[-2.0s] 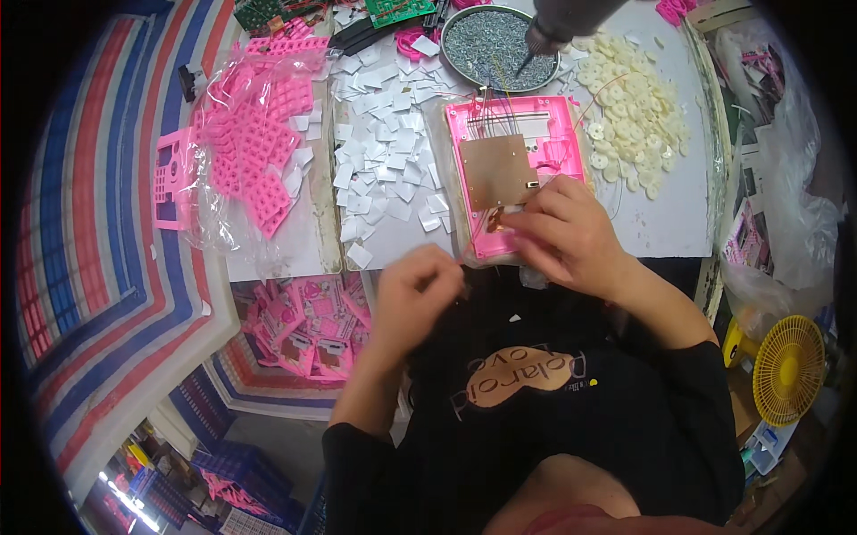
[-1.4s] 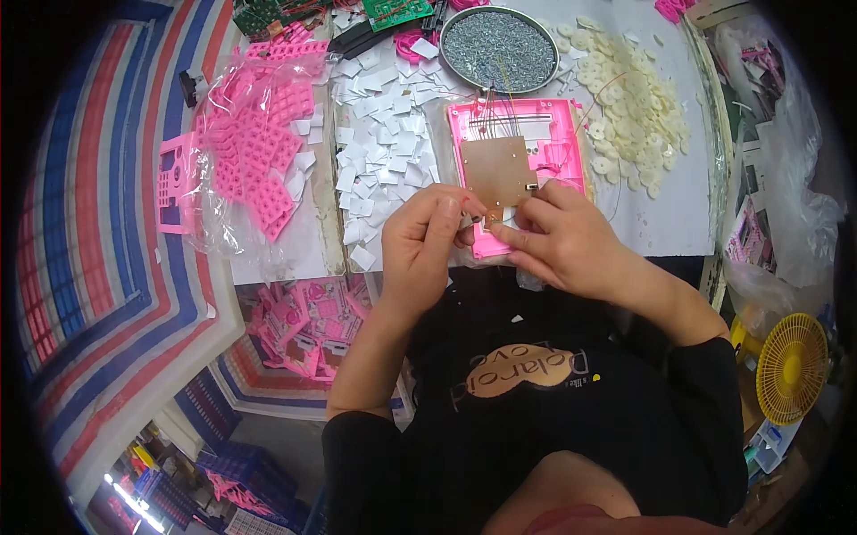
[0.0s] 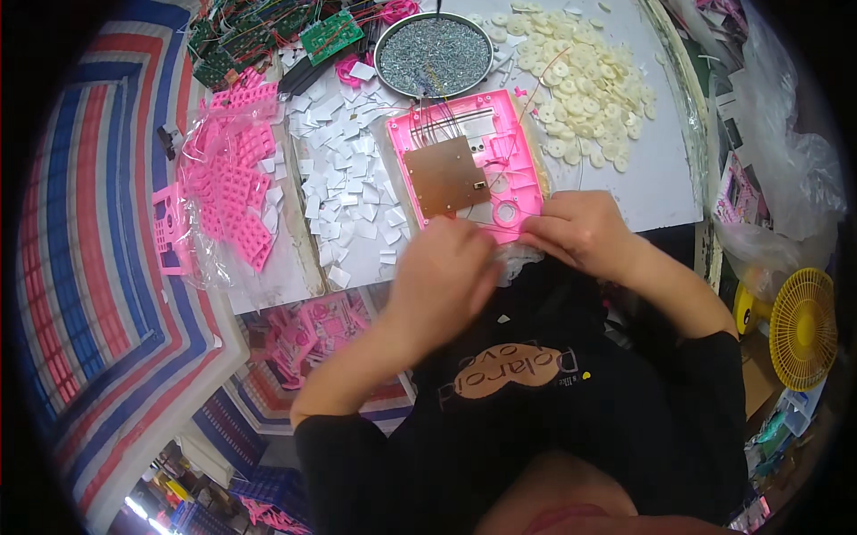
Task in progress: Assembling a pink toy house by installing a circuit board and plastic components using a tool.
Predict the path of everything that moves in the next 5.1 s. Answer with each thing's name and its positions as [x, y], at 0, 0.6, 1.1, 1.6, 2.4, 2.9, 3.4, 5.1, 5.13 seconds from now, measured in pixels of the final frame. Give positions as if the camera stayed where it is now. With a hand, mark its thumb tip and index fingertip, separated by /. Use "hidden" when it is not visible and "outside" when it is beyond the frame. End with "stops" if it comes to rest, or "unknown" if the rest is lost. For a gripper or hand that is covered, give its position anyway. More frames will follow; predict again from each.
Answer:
left hand: [487, 261]/[483, 241] [462, 270]/[457, 222] [516, 279]/[529, 233] [483, 243]/[495, 208] [440, 121]/[441, 104] [448, 131]/[447, 126] [474, 150]/[470, 143] [469, 132]/[465, 126] [469, 133]/[465, 126]
right hand: [530, 240]/[538, 231] [531, 244]/[532, 225] [551, 251]/[535, 222] [450, 129]/[466, 117] [466, 98]/[439, 81] [490, 156]/[493, 151] [509, 171]/[507, 159] [502, 171]/[493, 158] [502, 171]/[493, 159]

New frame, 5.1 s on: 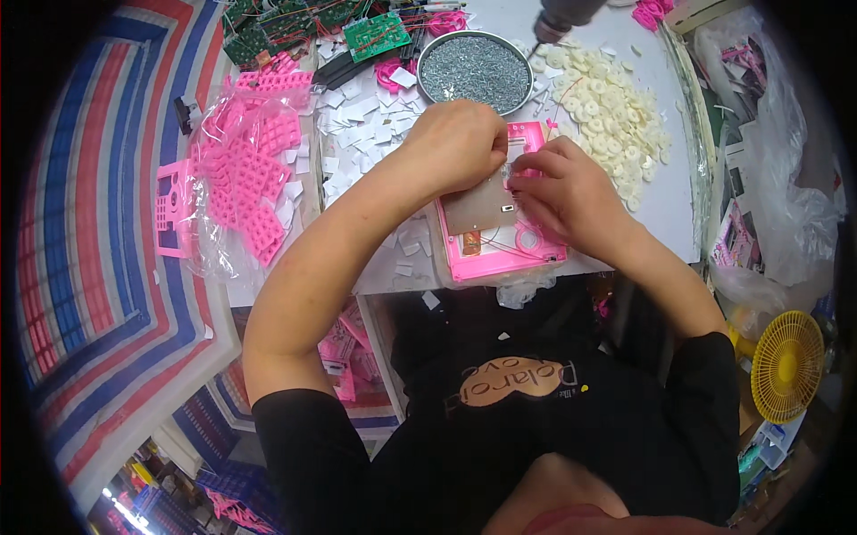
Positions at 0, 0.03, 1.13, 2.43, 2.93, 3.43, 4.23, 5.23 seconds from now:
grey plastic roller mechanism: hidden hidden hidden hidden [625, 75] [485, 191] [474, 204] [474, 206]
left hand: [497, 155]/[493, 148] [497, 156]/[493, 148] [461, 129]/[451, 122] [448, 185]/[449, 177] [446, 178]/[442, 174] [452, 175]/[450, 166] [446, 188]/[457, 177] [471, 184]/[468, 184]
right hand: [525, 197]/[519, 184] [525, 197]/[518, 185] [529, 185]/[523, 169] [636, 17]/[636, 1] [623, 88]/[623, 53] [498, 215]/[489, 155] [503, 220]/[483, 180] [505, 209]/[487, 178]

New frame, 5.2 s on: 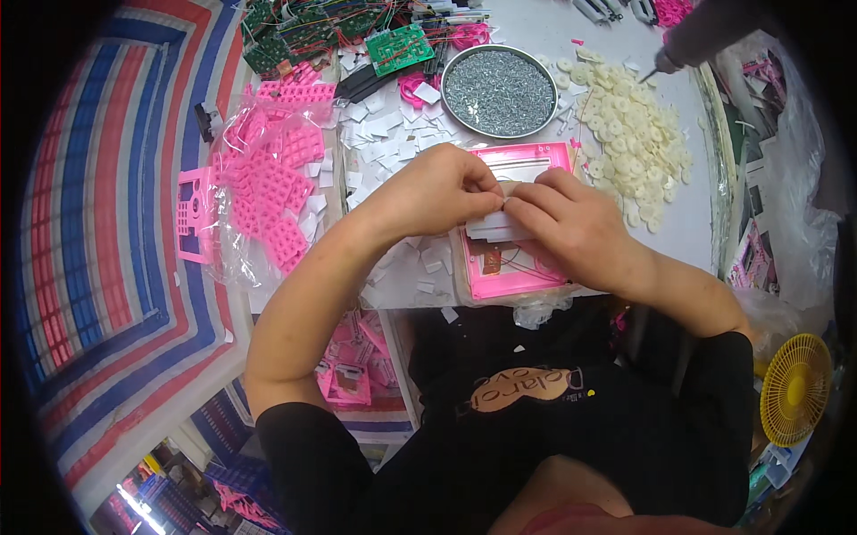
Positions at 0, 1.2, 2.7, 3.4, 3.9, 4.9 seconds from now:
grey plastic roller mechanism: [495, 225] [509, 207] [510, 213] [520, 192] [515, 171] [512, 167]
electric screwdriver: [710, 29] [547, 14] [681, 185] outside [624, 1] [639, 39]
left hand: [493, 204]/[490, 204] [504, 94]/[485, 94] [499, 237]/[489, 200] [507, 225]/[474, 173] [507, 225]/[485, 171] [500, 82]/[480, 79]
right hand: [526, 231]/[509, 201] outside [521, 202]/[523, 162] [550, 218]/[525, 172] [534, 176]/[535, 140] [609, 54]/outside

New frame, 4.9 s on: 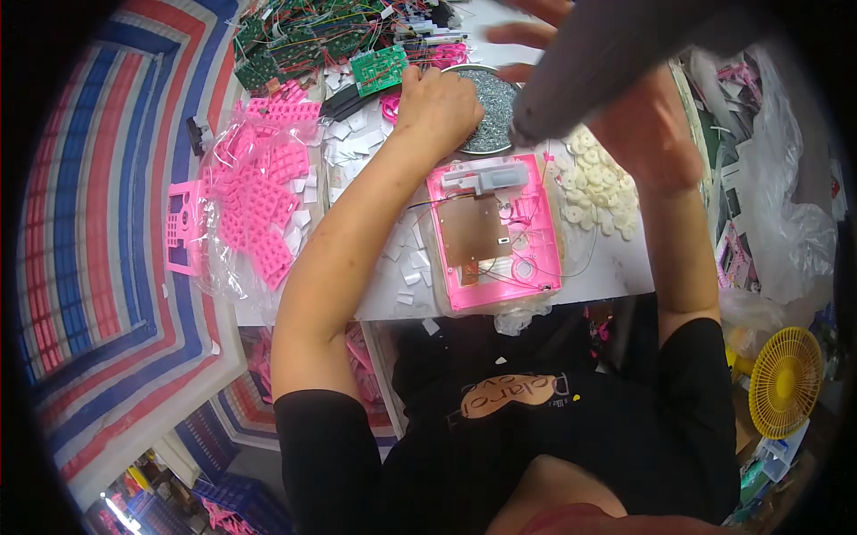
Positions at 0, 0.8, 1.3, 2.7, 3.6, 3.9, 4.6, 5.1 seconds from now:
grey plastic roller mechanism: [485, 178] [514, 172] [517, 177] hidden hidden hidden hidden hidden
electric screwdriver: [609, 53] [703, 150] [597, 100] hidden outside stops
pink toy house panel: [185, 227] [185, 227] [185, 227] [185, 227] [135, 244] [192, 213] [571, 230] [472, 230]
printed cartoon card: hidden hidden hidden hidden hidden hidden [624, 290] [466, 243]
left hand: [481, 99]/[462, 97] [508, 202]/[504, 183] [502, 193]/[496, 175] [513, 295]/[515, 251] [122, 234]/[108, 228] [135, 246]/[109, 221] [478, 234]/[510, 199] [395, 251]/[404, 212]
right hand: [572, 70]/outside [588, 159]/[581, 114] [507, 124]/[520, 113] [516, 244]/[512, 231] [653, 181]/[651, 172] [752, 214]/[759, 205] [675, 280]/[651, 244] [526, 267]/[507, 186]

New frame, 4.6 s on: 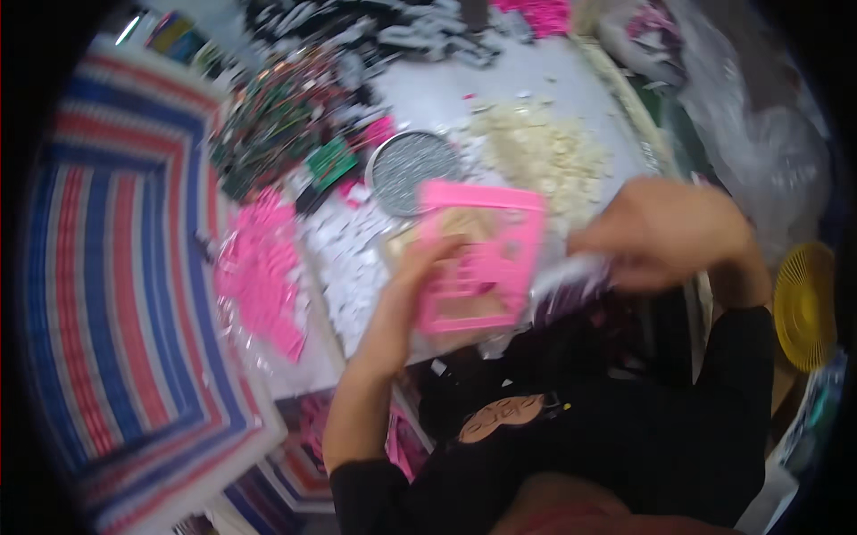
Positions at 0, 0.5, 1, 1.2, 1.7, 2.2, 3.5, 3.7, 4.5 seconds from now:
pink toy house panel: [478, 257] [403, 283] [412, 265] [418, 271] [408, 285] [375, 265] [472, 279] [462, 269] [461, 266]
printed cartoon card: [573, 288] [423, 290] [397, 295] [416, 294] [417, 306] [386, 289] hidden hidden hidden
left hand: [403, 284]/[456, 242] [371, 309]/[375, 277] [417, 317]/[334, 284] [432, 314]/[352, 280] [434, 322]/[356, 298] [299, 289]/[316, 274] [422, 327]/[431, 298] [420, 347]/[445, 310] [483, 331]/[475, 282]
right hand: [622, 260]/[587, 236] [470, 296]/[447, 233] [438, 290]/[423, 244] [439, 314]/[418, 250] [446, 327]/[412, 271] [462, 324]/[432, 282] [515, 260]/[480, 229] [505, 267]/[466, 224] [528, 155]/[520, 145]

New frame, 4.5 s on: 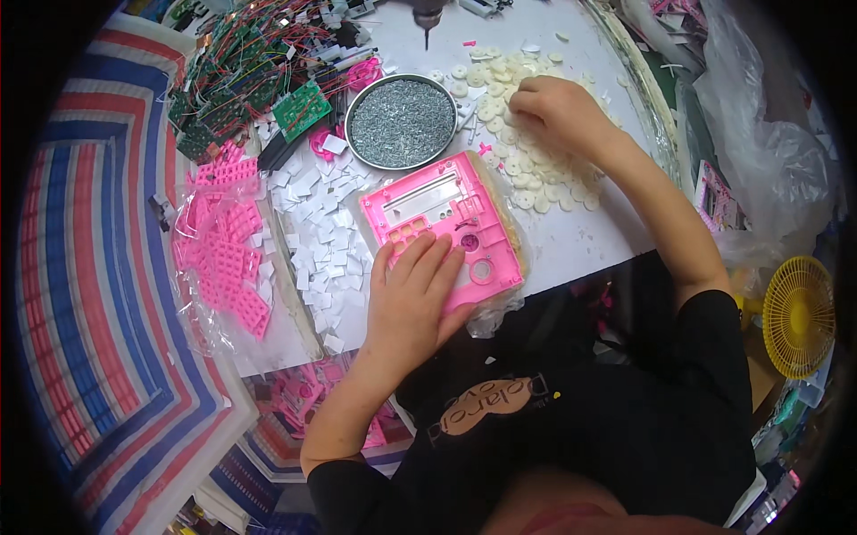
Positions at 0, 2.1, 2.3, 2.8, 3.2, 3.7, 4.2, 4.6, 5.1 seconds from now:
electric screwdriver: [427, 11] [643, 193] [627, 210] [545, 209] [500, 172] [580, 37] hidden hidden hidden
pink keypad: hidden hidden hidden hidden hidden [226, 282] [415, 275] [444, 306] [420, 243]
left hand: [466, 307]/[458, 253] [471, 260]/[471, 252] [472, 263]/[467, 257] [470, 268]/[467, 252] [465, 277]/[463, 262] [236, 308]/[228, 296] [373, 277]/[407, 264] [408, 317]/[413, 301] [425, 291]/[416, 266]
right hand: [523, 113]/[515, 102] [539, 253]/[515, 180] [517, 274]/[506, 204] [453, 249]/[464, 222] [467, 240]/[452, 199] [500, 75]/[493, 34] [456, 295]/[424, 293] [455, 300]/[442, 288] [415, 228]/[393, 206]

